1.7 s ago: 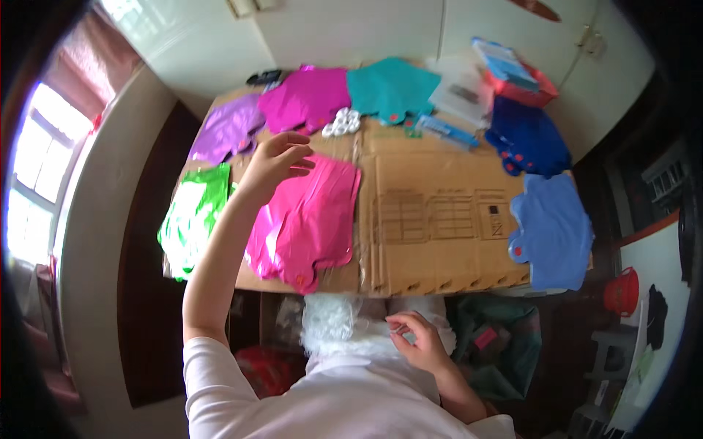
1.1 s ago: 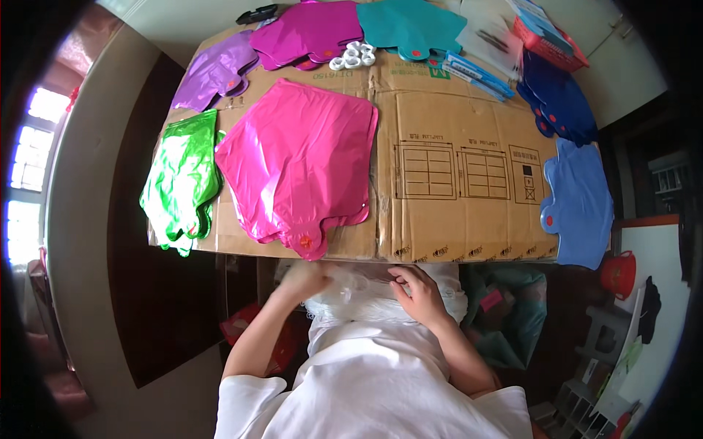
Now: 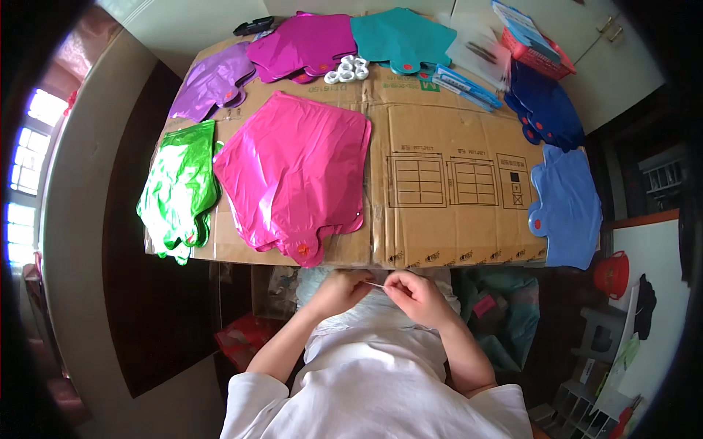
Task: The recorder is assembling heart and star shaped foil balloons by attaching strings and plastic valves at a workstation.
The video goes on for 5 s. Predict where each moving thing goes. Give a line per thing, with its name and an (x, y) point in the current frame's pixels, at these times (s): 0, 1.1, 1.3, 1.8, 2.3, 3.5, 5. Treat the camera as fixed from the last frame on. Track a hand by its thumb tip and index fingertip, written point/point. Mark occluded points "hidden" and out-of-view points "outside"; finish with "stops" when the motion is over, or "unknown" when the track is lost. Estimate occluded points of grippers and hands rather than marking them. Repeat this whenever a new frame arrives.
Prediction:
white ribbon strand: (375, 285) (285, 312) (243, 290) (359, 341) (342, 306) (361, 322) (327, 340)
left hand: (371, 289)/(370, 278) (131, 282)/(131, 279) (201, 314)/(196, 304) (350, 358)/(344, 357) (311, 292)/(314, 281) (344, 334)/(345, 336) (311, 338)/(316, 339)
right hand: (386, 290)/(388, 289) (598, 286)/(597, 281) (525, 290)/(535, 271) (375, 338)/(371, 336) (372, 341)/(369, 338) (375, 306)/(373, 306) (342, 327)/(343, 322)

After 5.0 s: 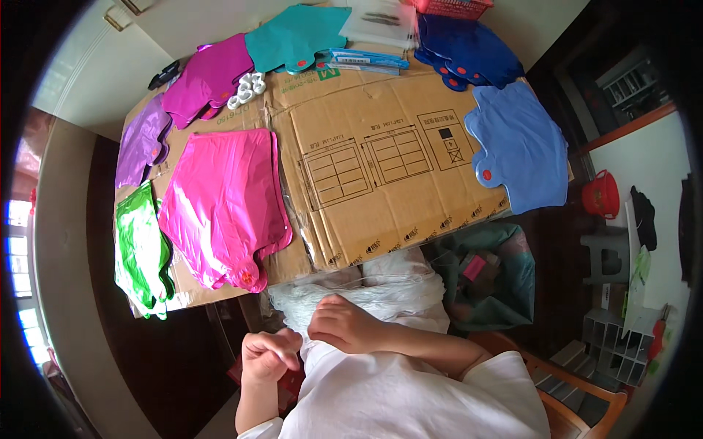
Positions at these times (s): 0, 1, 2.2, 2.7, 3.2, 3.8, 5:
white ribbon strand: (299, 356) (285, 341) (138, 400) (181, 352) (287, 340) (297, 338) (315, 334)
left hand: (276, 359)/(282, 359) (279, 338)/(286, 339) unknown
right hand: (314, 338)/(314, 334) (302, 331)/(303, 327) (300, 305)/(295, 303) (510, 287)/(487, 297) (607, 249)/(613, 232) (417, 316)/(408, 278) (338, 337)/(330, 336)

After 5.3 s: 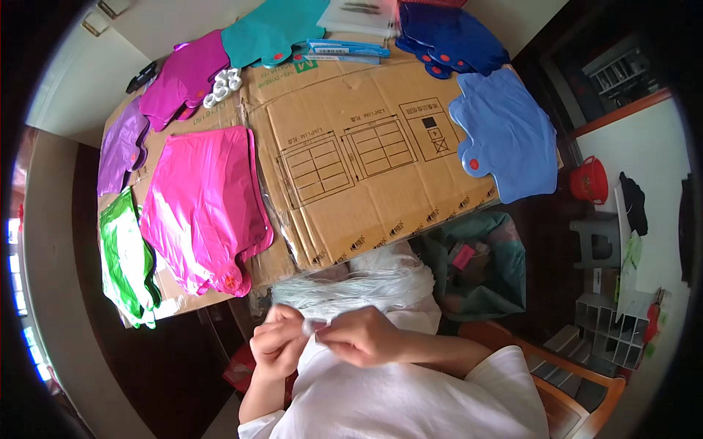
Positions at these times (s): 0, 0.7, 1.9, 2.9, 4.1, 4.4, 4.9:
white ribbon strand: (309, 327) (328, 352) (329, 338) (329, 306) (334, 307) (329, 308) (329, 309)
left hand: (309, 333)/(315, 326) (317, 358)/(323, 354) (321, 342)/(328, 335) (318, 314)/(325, 307) (335, 319)/(331, 309) (325, 316)/(332, 312) (320, 316)/(329, 316)
right hand: (327, 341)/(322, 339) (339, 330)/(335, 327) (344, 299)/(342, 291) (338, 330)/(338, 330) (341, 314)/(340, 309) (339, 302)/(331, 298) (337, 310)/(334, 306)

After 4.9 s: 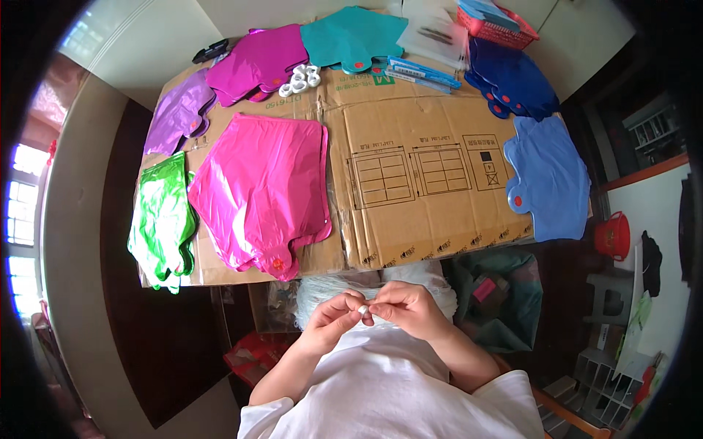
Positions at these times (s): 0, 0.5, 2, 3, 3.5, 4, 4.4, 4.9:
white ribbon strand: (364, 309) (361, 298) (335, 78) (317, 72) stops
white ribbon strand: hidden hidden hidden hidden hidden (395, 301) (374, 315) (373, 355)
left hand: (356, 315)/(364, 316) (352, 305)/(362, 303) outside (324, 329)/(328, 320) (356, 293)/(358, 285) (373, 313)/(367, 310) (239, 316)/(236, 316) (359, 374)/(356, 368)
right hand: (373, 311)/(370, 308) (367, 309)/(361, 291) (330, 71)/(335, 71) (398, 285)/(394, 278) (390, 280)/(389, 277) (420, 297)/(421, 298) (529, 295)/(532, 296) (365, 333)/(359, 300)

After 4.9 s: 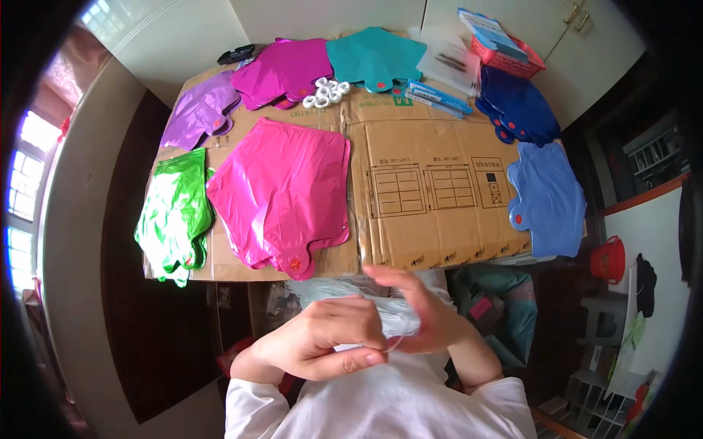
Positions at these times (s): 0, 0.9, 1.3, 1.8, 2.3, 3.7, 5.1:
white ribbon strand: (393, 345) (288, 324) (384, 356) (365, 311) (362, 342) (286, 331) (141, 355)
left hand: (381, 362)/(376, 358) (270, 341)/(276, 328) (369, 369)/(375, 358) (360, 318)/(368, 309) (346, 347)/(352, 347) (281, 331)/(289, 332) (92, 399)/(92, 398)
right hand: (378, 330)/(376, 298) (410, 343)/(405, 331) (376, 374)/(374, 370) (372, 346)/(372, 343) (368, 340)/(368, 340) (308, 322)/(309, 316) (314, 297)/(311, 294)

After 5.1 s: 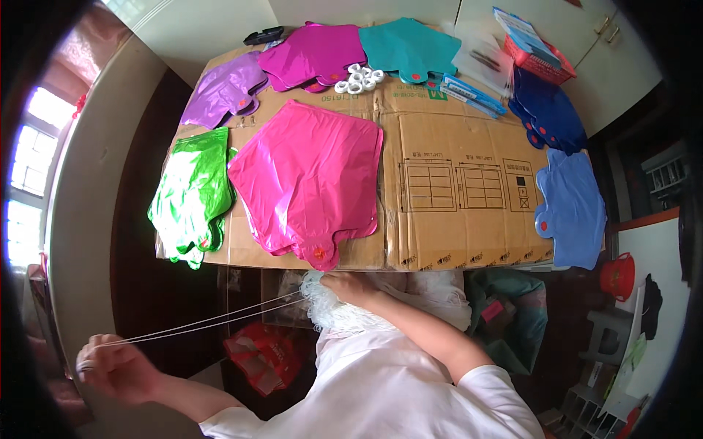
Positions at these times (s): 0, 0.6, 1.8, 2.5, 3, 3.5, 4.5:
white ribbon strand: (148, 337) (164, 303) (163, 314) (275, 306) (374, 323) (377, 347) (381, 322)
left hand: (93, 381)/(93, 380) (81, 334)/(83, 334) (155, 323)/(160, 311) (267, 309)/(244, 305) (360, 323)/(360, 317) (372, 348)/(381, 349) (371, 333)/(381, 329)
right hand: (331, 286)/(327, 284) (371, 314)/(362, 314) unknown

